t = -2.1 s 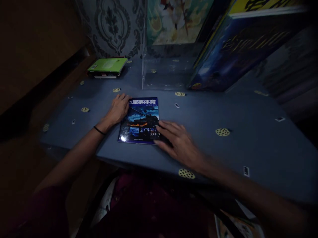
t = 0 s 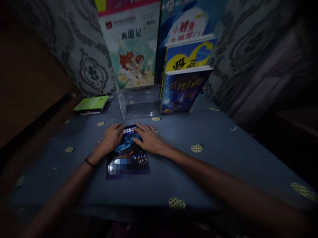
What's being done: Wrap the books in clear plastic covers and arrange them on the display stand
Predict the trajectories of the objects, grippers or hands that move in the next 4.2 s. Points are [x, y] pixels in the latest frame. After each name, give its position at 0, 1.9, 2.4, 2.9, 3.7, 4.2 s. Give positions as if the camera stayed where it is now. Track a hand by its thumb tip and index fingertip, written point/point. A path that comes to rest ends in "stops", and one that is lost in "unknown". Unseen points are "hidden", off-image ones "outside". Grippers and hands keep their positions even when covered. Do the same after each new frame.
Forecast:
dark blue book with a tank on the cover: [128, 148] [121, 158] [121, 158] [120, 154] [112, 159] [107, 149]

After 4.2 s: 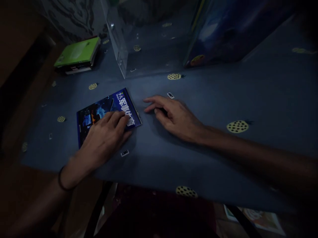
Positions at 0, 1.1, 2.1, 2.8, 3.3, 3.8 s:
right hand: [155, 110]/[138, 103] [151, 121]/[132, 113] [150, 118]/[135, 124] [149, 119]/[137, 127] stops

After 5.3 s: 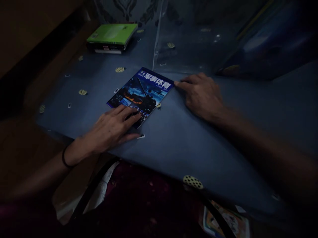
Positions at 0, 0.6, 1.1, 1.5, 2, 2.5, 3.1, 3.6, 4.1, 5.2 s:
dark blue book with a tank on the cover: [142, 95] [144, 95] [142, 99] [141, 98] [141, 99] [142, 99] [141, 99] [141, 99] [139, 98] [139, 106]
left hand: [140, 135]/[141, 115] [137, 126]/[139, 119] [137, 123]/[135, 126] [135, 122]/[134, 126] [133, 121]/[135, 126] [133, 123]/[137, 127] [137, 125]/[138, 124] [135, 123]/[137, 125] [133, 129]/[137, 126] [148, 119]/[164, 111]
right hand: [183, 88]/[173, 84] [163, 118]/[150, 116] [156, 126]/[143, 122] [157, 128]/[141, 123] [156, 129]/[140, 124] [154, 131]/[139, 126] [154, 131]/[140, 123] [152, 132]/[141, 127] [148, 134]/[138, 127] [162, 143]/[152, 138]

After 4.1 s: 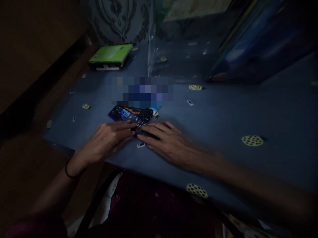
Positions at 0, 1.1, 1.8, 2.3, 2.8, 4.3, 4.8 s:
dark blue book with a tank on the cover: [137, 109] [138, 116] [141, 115] [130, 125] [129, 126] [119, 168] [146, 104]
left hand: [133, 138]/[136, 135] [147, 127]/[161, 120] [164, 96]/[167, 94] [141, 97]/[140, 95] [147, 126]/[154, 119] [88, 164]/[101, 149] [120, 85]/[116, 72]
right hand: [148, 143]/[138, 136] [161, 151]/[152, 146] [162, 150]/[152, 145] [165, 147]/[158, 144] [165, 148]/[155, 143] [161, 182]/[147, 175] [185, 114]/[184, 123]

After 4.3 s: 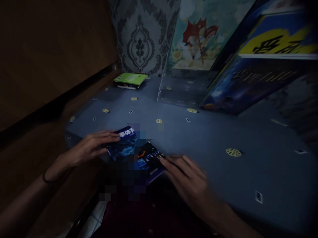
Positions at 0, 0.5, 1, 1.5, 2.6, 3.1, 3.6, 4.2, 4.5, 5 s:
dark blue book with a tank on the cover: [135, 154] [159, 114] [159, 119] [160, 120] [157, 127] [157, 126] [158, 125] stops
left hand: [110, 149]/[121, 140] [144, 98]/[140, 90] [144, 116]/[140, 104] [159, 137]/[169, 132] [130, 138]/[137, 130] [129, 137]/[136, 130] [129, 137]/[136, 130] [129, 135]/[136, 133] [142, 115]/[145, 112] [152, 116]/[153, 107]
right hand: [167, 167]/[158, 159] [186, 121]/[185, 130] [183, 124]/[183, 131] [176, 137]/[169, 131] unknown

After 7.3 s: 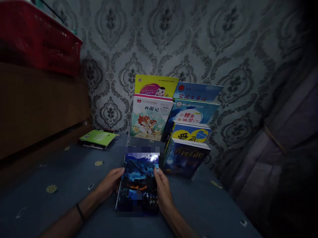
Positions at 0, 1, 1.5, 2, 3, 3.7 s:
dark blue book with a tank on the cover: [139, 181] [141, 190] [141, 189] [140, 192] [138, 193] [139, 194]
left hand: [127, 169]/[128, 178] [132, 126]/[129, 123] [134, 126]/[130, 125] [118, 135]/[117, 134] [134, 147]/[135, 144] [135, 147]/[137, 143]
right hand: [154, 168]/[149, 166] [149, 173]/[146, 173] [147, 174]/[145, 172] [147, 174]/[144, 173] [147, 174]/[141, 175] [147, 174]/[142, 175]

